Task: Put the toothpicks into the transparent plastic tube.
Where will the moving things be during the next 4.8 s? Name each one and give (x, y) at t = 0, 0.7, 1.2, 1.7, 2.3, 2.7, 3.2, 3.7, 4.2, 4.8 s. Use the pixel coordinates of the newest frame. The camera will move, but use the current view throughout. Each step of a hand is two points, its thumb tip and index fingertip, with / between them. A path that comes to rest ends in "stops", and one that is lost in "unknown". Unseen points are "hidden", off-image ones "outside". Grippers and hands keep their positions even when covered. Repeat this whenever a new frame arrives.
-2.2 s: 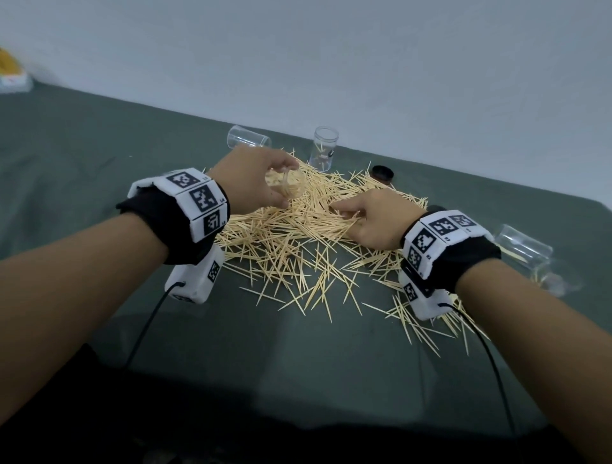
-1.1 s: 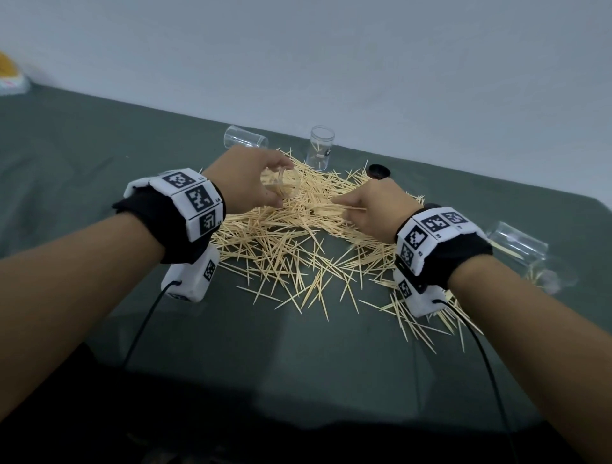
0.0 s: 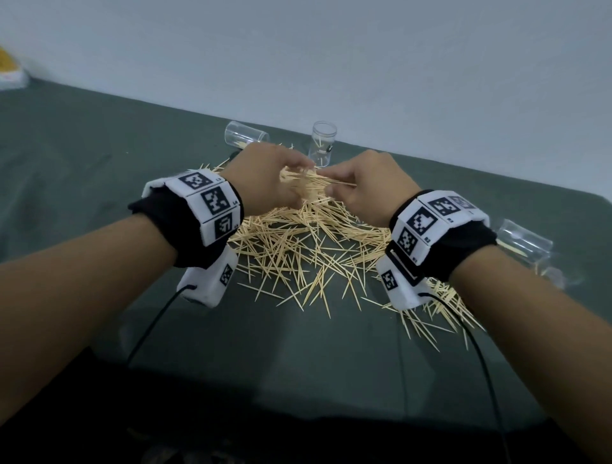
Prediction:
clear plastic tube: (295, 181) (296, 181) (298, 184) (298, 183) (300, 184) (301, 186) (299, 182) (307, 190) (306, 188) (302, 179)
left hand: (305, 202)/(313, 161) (309, 200)/(314, 161) (314, 203)/(318, 164) (316, 201)/(318, 166) (319, 206)/(319, 166) (318, 208)/(319, 167) (317, 199)/(315, 160) (323, 210)/(327, 168) (326, 210)/(328, 169) (319, 206)/(321, 165)
right hand: (326, 185)/(315, 169) (329, 185)/(314, 168) (322, 185)/(312, 168) (321, 182)/(314, 162) (318, 184)/(314, 172) (320, 184)/(318, 177) (321, 174)/(313, 163) (324, 187)/(319, 179) (342, 185)/(317, 181) (352, 188)/(311, 180)

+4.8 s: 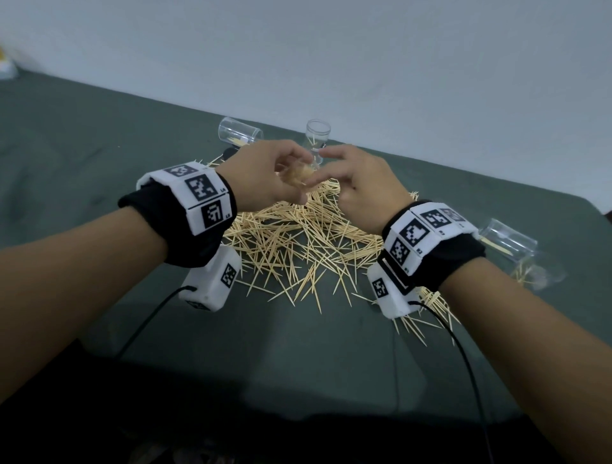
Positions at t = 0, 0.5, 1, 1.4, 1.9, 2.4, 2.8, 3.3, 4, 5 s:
clear plastic tube: (295, 175) (296, 171) (288, 173) (291, 177) (292, 178) (291, 175) (289, 175) (280, 179) (297, 183) (301, 189)
bunch of wooden toothpicks: hidden hidden hidden (356, 225) (349, 225) (347, 213) (351, 200) (347, 181) (321, 183) (318, 192)
left hand: (311, 203)/(314, 162) (312, 198)/(313, 155) (295, 195)/(295, 155) (301, 200)/(301, 160) (302, 201)/(301, 160) (299, 197)/(298, 157) (297, 197)/(299, 158) (288, 200)/(295, 160) (311, 205)/(313, 163) (313, 211)/(315, 167)
right hand: (345, 185)/(304, 177) (341, 174)/(317, 171) (368, 269)/(353, 202) (360, 244)/(345, 212) (342, 237)/(340, 212) (350, 225)/(344, 198) (345, 213)/(342, 195) (344, 189)/(338, 176) (324, 189)/(318, 191) (327, 190)/(312, 185)

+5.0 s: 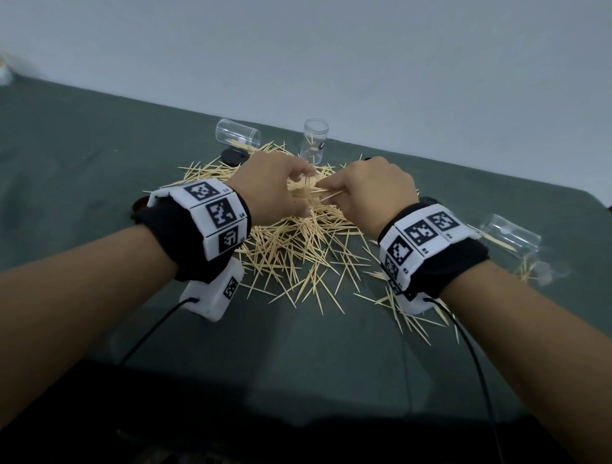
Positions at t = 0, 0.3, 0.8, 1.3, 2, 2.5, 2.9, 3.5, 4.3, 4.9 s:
clear plastic tube: (300, 189) (302, 189) (304, 189) (302, 183) (306, 187) (306, 186) (304, 176) (274, 165) (282, 169) (282, 173)
left hand: (312, 211)/(314, 167) (315, 212)/(317, 173) (319, 214)/(322, 174) (316, 204)/(311, 164) (323, 207)/(319, 164) (325, 209)/(323, 164) (321, 194)/(312, 157) (293, 183)/(280, 147) (296, 185)/(283, 150) (295, 189)/(286, 155)
right hand: (326, 189)/(311, 184) (336, 192)/(310, 181) (332, 187)/(318, 174) (323, 178)/(319, 169) (319, 186)/(322, 180) (332, 178)/(322, 173) (342, 177)/(310, 157) (294, 244)/(309, 182) (315, 252)/(320, 204) (323, 231)/(318, 209)

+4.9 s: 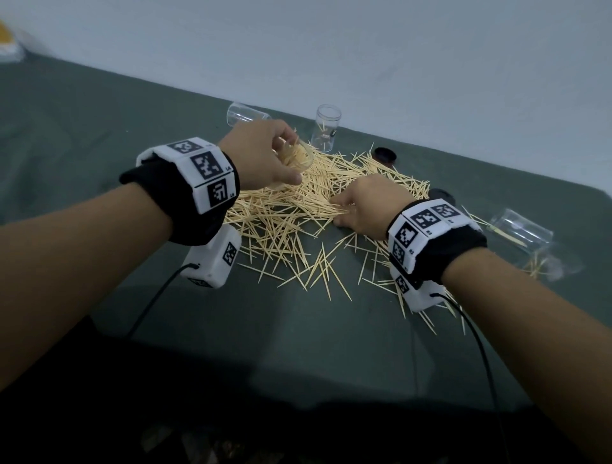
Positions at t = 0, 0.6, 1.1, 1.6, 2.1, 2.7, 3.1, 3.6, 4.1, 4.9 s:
clear plastic tube: (294, 158) (291, 157) (285, 158) (307, 173) (304, 167) (303, 164) (302, 164) (312, 168) stops
bunch of wooden toothpicks: (325, 208) (334, 196) (341, 177) (326, 176) (327, 168) (328, 163) (321, 165) stops
left hand: (306, 175)/(298, 140) (300, 179)/(297, 140) (287, 181)/(299, 142) (310, 196)/(326, 155) (317, 189)/(318, 146) (317, 185)/(318, 144) (313, 185)/(317, 142) (326, 191)/(330, 151) (326, 185)/(326, 146) (329, 186)/(328, 145)
right hand: (333, 219)/(328, 196) (343, 204)/(337, 188) (351, 185)/(346, 174) (335, 183)/(332, 175) (329, 177)/(328, 160) (332, 170)/(328, 152) (338, 167)/(330, 157) (329, 160)/(317, 143) (333, 164)/(319, 153) (335, 158)/(330, 146)

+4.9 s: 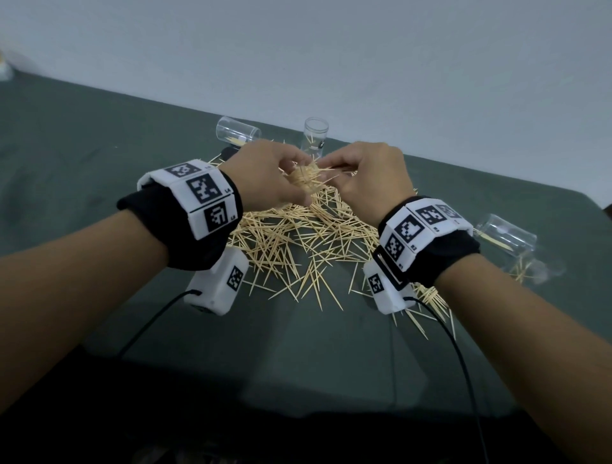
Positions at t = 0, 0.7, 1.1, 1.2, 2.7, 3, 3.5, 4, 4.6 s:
clear plastic tube: (300, 179) (304, 184) (314, 188) (310, 180) (311, 178) (300, 179) stops
bunch of wooden toothpicks: hidden hidden hidden hidden hidden hidden hidden (349, 224) (336, 222)
left hand: (317, 198)/(315, 158) (320, 202)/(318, 163) (329, 204)/(326, 162) (329, 194)/(319, 157) (325, 200)/(324, 160) (312, 195)/(311, 159) stops
right hand: (322, 170)/(317, 159) (328, 176)/(315, 171) (325, 167)/(322, 142) (345, 159)/(326, 137) (355, 183)/(316, 172) (349, 194)/(338, 176) (377, 256)/(367, 208) (351, 244)/(345, 188) (347, 228)/(343, 212)

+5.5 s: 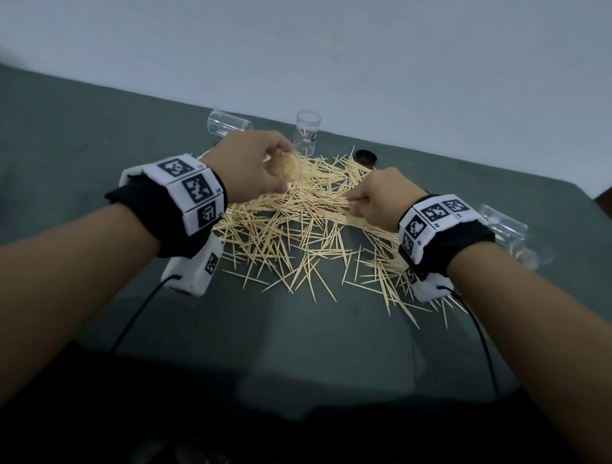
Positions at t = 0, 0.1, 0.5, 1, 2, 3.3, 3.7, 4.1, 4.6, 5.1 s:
clear plastic tube: (283, 167) (279, 166) (276, 172) (295, 182) (295, 180) (300, 176) (296, 174) (303, 183) (302, 172) (306, 178)
bunch of wooden toothpicks: (332, 201) (333, 196) (327, 182) (309, 183) (315, 180) (310, 170) (305, 167) (312, 176) (310, 161) (314, 169)
left hand: (290, 187)/(293, 146) (286, 187)/(291, 145) (281, 194)/(289, 151) (303, 202)/(307, 159) (307, 200)/(309, 168) (318, 195)/(313, 158) (315, 185)/(307, 152) (317, 200)/(315, 158) (323, 178)/(312, 145) (322, 194)/(319, 162)
right hand: (352, 205)/(347, 196) (354, 202)/(347, 192) (350, 187)/(349, 187) (323, 190)/(323, 201) (312, 186)/(307, 169) (325, 161)/(313, 152) (329, 166)/(307, 153) (332, 167)/(321, 156) (332, 147)/(315, 134) (337, 158)/(322, 151)

